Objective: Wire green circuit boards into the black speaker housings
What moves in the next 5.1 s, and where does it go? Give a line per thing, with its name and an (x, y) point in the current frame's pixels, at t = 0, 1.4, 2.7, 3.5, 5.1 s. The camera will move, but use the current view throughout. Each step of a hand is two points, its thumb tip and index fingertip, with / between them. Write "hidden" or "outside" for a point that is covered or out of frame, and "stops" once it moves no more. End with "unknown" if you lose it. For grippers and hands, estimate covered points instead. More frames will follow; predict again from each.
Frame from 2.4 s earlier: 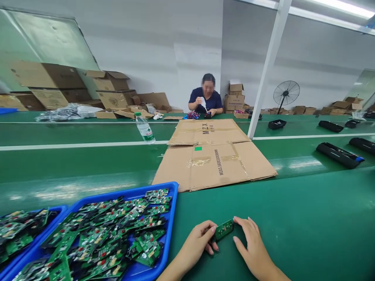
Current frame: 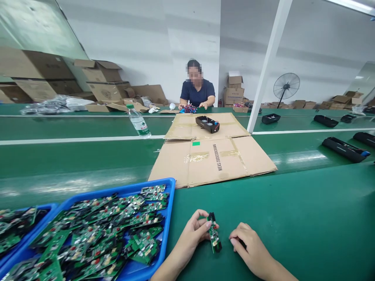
green circuit board: (214, 233) hidden (171, 214) (205, 251) (214, 267)
black speaker housing: (207, 124) (198, 146) (251, 262) (258, 253) (258, 253)
right hand: (232, 237)/(232, 246) (207, 162)/(208, 158) outside/(226, 277) (216, 247)/(218, 250) (226, 262)/(222, 268)

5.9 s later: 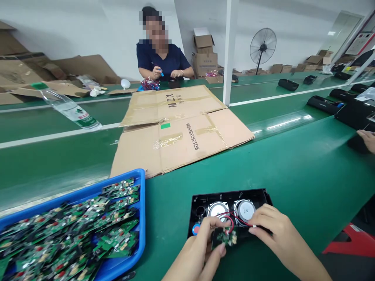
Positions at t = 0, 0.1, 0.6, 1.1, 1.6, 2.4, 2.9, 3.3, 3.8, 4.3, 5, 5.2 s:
green circuit board: (225, 236) (223, 229) (216, 221) (219, 222) (219, 224) (222, 230) (223, 231) (216, 228) (214, 216) (219, 222) (219, 234) (220, 235)
left hand: (223, 241)/(225, 228) (220, 236)/(222, 223) (210, 226)/(216, 212) (211, 231)/(219, 214) (211, 231)/(222, 216) (212, 236)/(229, 221) (211, 238)/(230, 226) (207, 235)/(220, 219) (206, 223)/(212, 209) (212, 230)/(219, 214) (212, 239)/(228, 227) (210, 243)/(227, 234)
right hand: (251, 224)/(250, 231) (248, 218)/(243, 224) (232, 219)/(226, 228) (230, 220)/(229, 233) (229, 222)/(229, 234) (227, 226)/(228, 234) (229, 225)/(227, 231) (224, 227)/(226, 221) (238, 215)/(235, 218) (230, 224)/(227, 230) (228, 225)/(227, 226) (227, 225)/(223, 219)

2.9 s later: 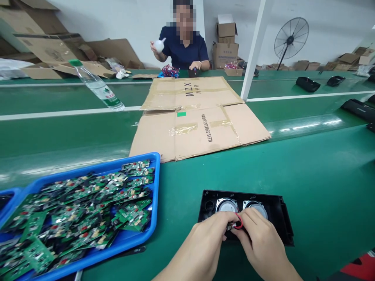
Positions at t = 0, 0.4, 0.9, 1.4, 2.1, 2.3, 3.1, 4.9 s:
green circuit board: (230, 226) (224, 222) (222, 210) (227, 217) (226, 229) (226, 230) (227, 220) (300, 137)
left hand: (221, 233)/(242, 225) (217, 229)/(231, 215) (217, 216)/(223, 204) (223, 225)/(231, 210) (221, 233)/(239, 225) (219, 237)/(238, 232) (222, 228)/(226, 221) (142, 188)/(147, 189)
right hand: (239, 223)/(236, 228) (234, 223)/(235, 218) (250, 215)/(245, 217) (241, 222)/(235, 227) (239, 223)/(236, 223) (238, 223)/(232, 215) (246, 225)/(243, 208) unknown

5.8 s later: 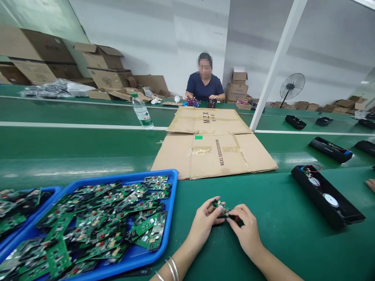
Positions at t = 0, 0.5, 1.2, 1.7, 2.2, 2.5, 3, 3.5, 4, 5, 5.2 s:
green circuit board: (226, 212) (222, 214) (223, 209) (226, 218) (223, 211) (225, 212) (229, 213) (228, 210) (214, 206) (192, 197) (189, 194)
black speaker housing: (212, 103) (212, 103) (212, 103) (212, 103) (212, 103) (212, 103) (212, 103) (212, 103) (212, 103) (219, 182) (222, 184)
left hand: (223, 205)/(221, 198) (223, 206)/(225, 207) (221, 204)/(218, 205) (224, 208)/(219, 215) (226, 212)/(221, 217) (227, 217)/(223, 220) (229, 221)/(225, 223) (229, 214)/(221, 220) (214, 200)/(210, 210) (197, 197)/(192, 192) (195, 194)/(190, 189)
right hand: (228, 218)/(227, 217) (235, 212)/(230, 213) (233, 209)/(228, 211) (236, 208)/(231, 210) (234, 207)/(234, 211) (234, 205)/(232, 211) (234, 207)/(233, 214) (237, 212)/(238, 218) (223, 174)/(221, 169) (235, 172)/(223, 176) (235, 186)/(228, 185)

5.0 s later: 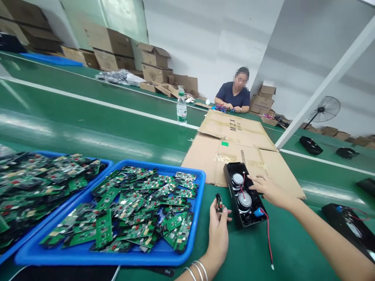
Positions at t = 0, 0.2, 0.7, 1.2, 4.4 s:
green circuit board: (220, 205) (218, 200) (211, 186) (231, 199) hidden
black speaker housing: (244, 195) (247, 198) (279, 256) (293, 252) (293, 252)
left hand: (225, 206)/(219, 198) (226, 203)/(219, 195) (218, 185)/(215, 180) (236, 201)/(232, 185) unknown
right hand: (265, 191)/(250, 190) (262, 206)/(254, 202) (247, 263)/(257, 254) (250, 225)/(249, 216) (265, 227)/(258, 236)

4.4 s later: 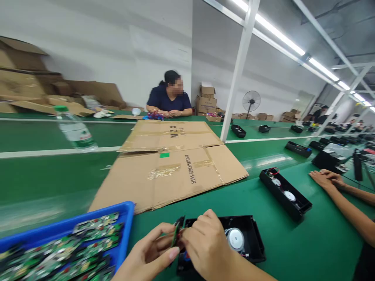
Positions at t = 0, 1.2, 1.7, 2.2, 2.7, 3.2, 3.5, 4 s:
right hand: (189, 235)/(187, 248) (239, 248)/(239, 247) (222, 236)/(220, 234) (231, 225)/(230, 227) (221, 241)/(218, 251) (220, 246)/(217, 258) (220, 248)/(219, 261) (219, 251)/(217, 254)

